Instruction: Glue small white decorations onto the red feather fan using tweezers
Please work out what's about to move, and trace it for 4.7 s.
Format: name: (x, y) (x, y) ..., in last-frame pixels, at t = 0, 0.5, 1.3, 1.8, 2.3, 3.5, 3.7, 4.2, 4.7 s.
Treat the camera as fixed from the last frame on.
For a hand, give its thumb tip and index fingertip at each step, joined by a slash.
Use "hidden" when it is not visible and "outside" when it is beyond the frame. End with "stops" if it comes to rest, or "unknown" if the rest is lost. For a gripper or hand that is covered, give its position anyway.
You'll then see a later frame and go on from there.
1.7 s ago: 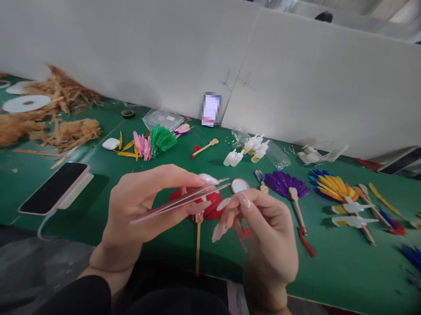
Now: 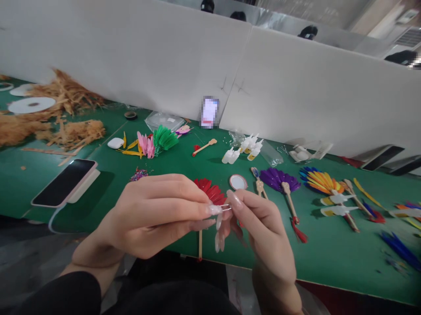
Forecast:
pink tweezers: (197, 216) (183, 203) (203, 182) (202, 179) (196, 174) (196, 178) (196, 179) (200, 184) (209, 189)
small glue bottle with yellow label: hidden hidden (242, 202) (247, 198) (257, 174) (269, 140) (276, 138) hidden hidden
left hand: (206, 221)/(221, 221) (198, 208)/(211, 208) (201, 178)/(197, 184) (198, 177)/(200, 178) (191, 173)/(192, 172) (192, 178)/(193, 174) (190, 180)/(192, 177) (191, 184)/(187, 185) (202, 184)/(198, 190)
right hand: (228, 197)/(223, 223) (229, 188)/(216, 213) (244, 204)/(260, 194) (237, 202)/(240, 201) (258, 186)/(262, 175) (293, 121)/(289, 95) (360, 74)/(297, 87) unknown

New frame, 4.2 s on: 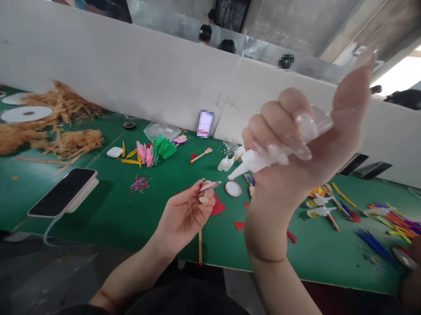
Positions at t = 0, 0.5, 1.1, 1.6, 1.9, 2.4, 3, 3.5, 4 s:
pink tweezers: (207, 186) (216, 189) (216, 187) (211, 179) (212, 178) (217, 182) (222, 183) stops
small glue bottle with yellow label: (283, 144) (290, 151) (286, 150) (267, 138) (267, 138) (284, 143) (299, 143) (294, 150) (302, 145)
tiny white decoration: hidden (232, 184) (232, 181) hidden hidden hidden (238, 176) stops
left hand: (199, 187)/(199, 186) (208, 186)/(209, 189) (209, 186)/(209, 188) (205, 180)/(206, 177) (207, 180)/(209, 176) (210, 181)/(212, 179) (213, 182)/(217, 182) stops

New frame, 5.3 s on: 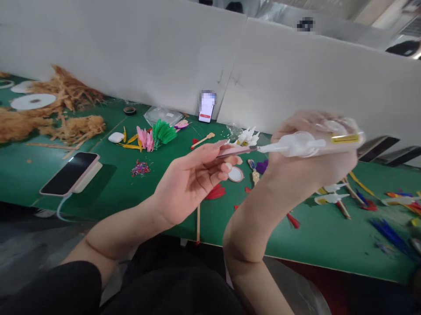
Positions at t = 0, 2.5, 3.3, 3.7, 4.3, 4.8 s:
pink tweezers: (227, 152) (255, 166) (250, 144) (241, 152) (240, 162) (239, 161)
small glue bottle with yellow label: hidden (308, 176) hidden hidden (249, 183) (265, 192)
tiny white decoration: (253, 149) (280, 172) (280, 150) (263, 156) (260, 168) (263, 169)
left hand: (216, 149)/(230, 147) (245, 160)/(270, 168) (241, 137)/(255, 140) (236, 147)/(247, 149) (235, 156)/(245, 159) (239, 156)/(244, 161)

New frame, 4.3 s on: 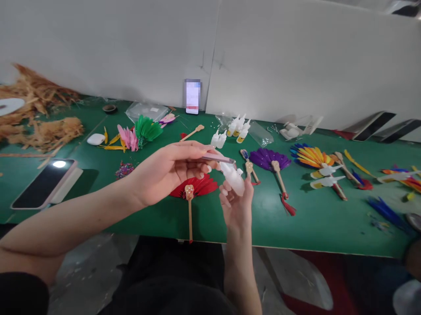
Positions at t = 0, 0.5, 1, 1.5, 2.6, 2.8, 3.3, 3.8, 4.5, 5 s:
pink tweezers: (210, 157) (203, 157) (197, 157) (191, 155) (178, 150) (185, 153) (180, 136) (180, 140) (177, 144) (182, 157)
small glue bottle with yellow label: (233, 178) (246, 189) (248, 189) (252, 191) (369, 237) (316, 212) (258, 185) (236, 179) stops
tiny white decoration: (235, 162) (233, 164) (231, 166) (229, 166) hidden hidden (201, 140) (206, 145) (205, 150) (201, 167)
left hand: (206, 150)/(215, 152) (204, 150)/(208, 156) (198, 153)/(202, 160) (198, 151)/(199, 159) (186, 146)/(190, 155) (184, 147)/(192, 149) (181, 131)/(186, 135) (185, 136)/(190, 140) (183, 142)/(187, 147) (193, 157)/(193, 162)
right hand: (247, 174)/(234, 176) (264, 182)/(241, 184) (267, 185)/(247, 184) (273, 188)/(241, 184) outside/(407, 223) unknown

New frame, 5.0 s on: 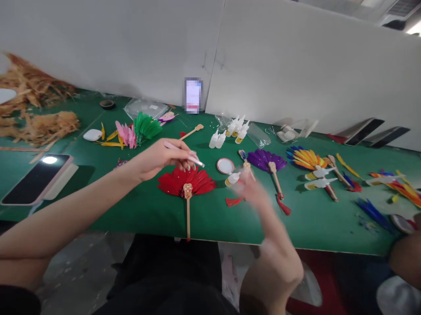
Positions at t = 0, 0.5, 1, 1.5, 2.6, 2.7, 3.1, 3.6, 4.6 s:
pink tweezers: (185, 155) (193, 163) (195, 165) (201, 169) hidden hidden hidden hidden hidden
left hand: (196, 156)/(195, 160) (201, 171)/(199, 173) (202, 172)/(199, 174) (207, 174)/(204, 176) (208, 173)/(201, 176) (208, 173)/(201, 176) stops
right hand: (269, 241)/(257, 210) (252, 223)/(241, 227) (213, 204)/(209, 201) (211, 198)/(209, 196) (205, 193)/(205, 184) (204, 193)/(205, 183) stops

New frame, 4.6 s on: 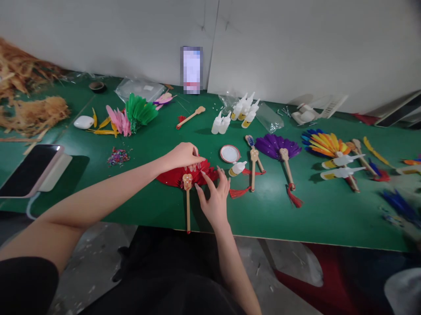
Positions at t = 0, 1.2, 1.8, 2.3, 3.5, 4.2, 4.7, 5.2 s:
pink tweezers: hidden (150, 132) (46, 100) (89, 90) (69, 89) (66, 92) (52, 88) (74, 99)
left hand: (206, 161)/(196, 164) (170, 125)/(160, 143) (66, 82)/(91, 112) (93, 76)/(115, 96) (55, 72)/(92, 94) (60, 74)/(97, 96) (53, 69)/(96, 93) (76, 95)/(101, 98)
right hand: (199, 186)/(203, 173) (186, 151)/(176, 148) (147, 131)/(127, 122) (159, 116)/(138, 112) (163, 112)/(146, 108) (161, 111)/(150, 119) (165, 111)/(154, 124) unknown

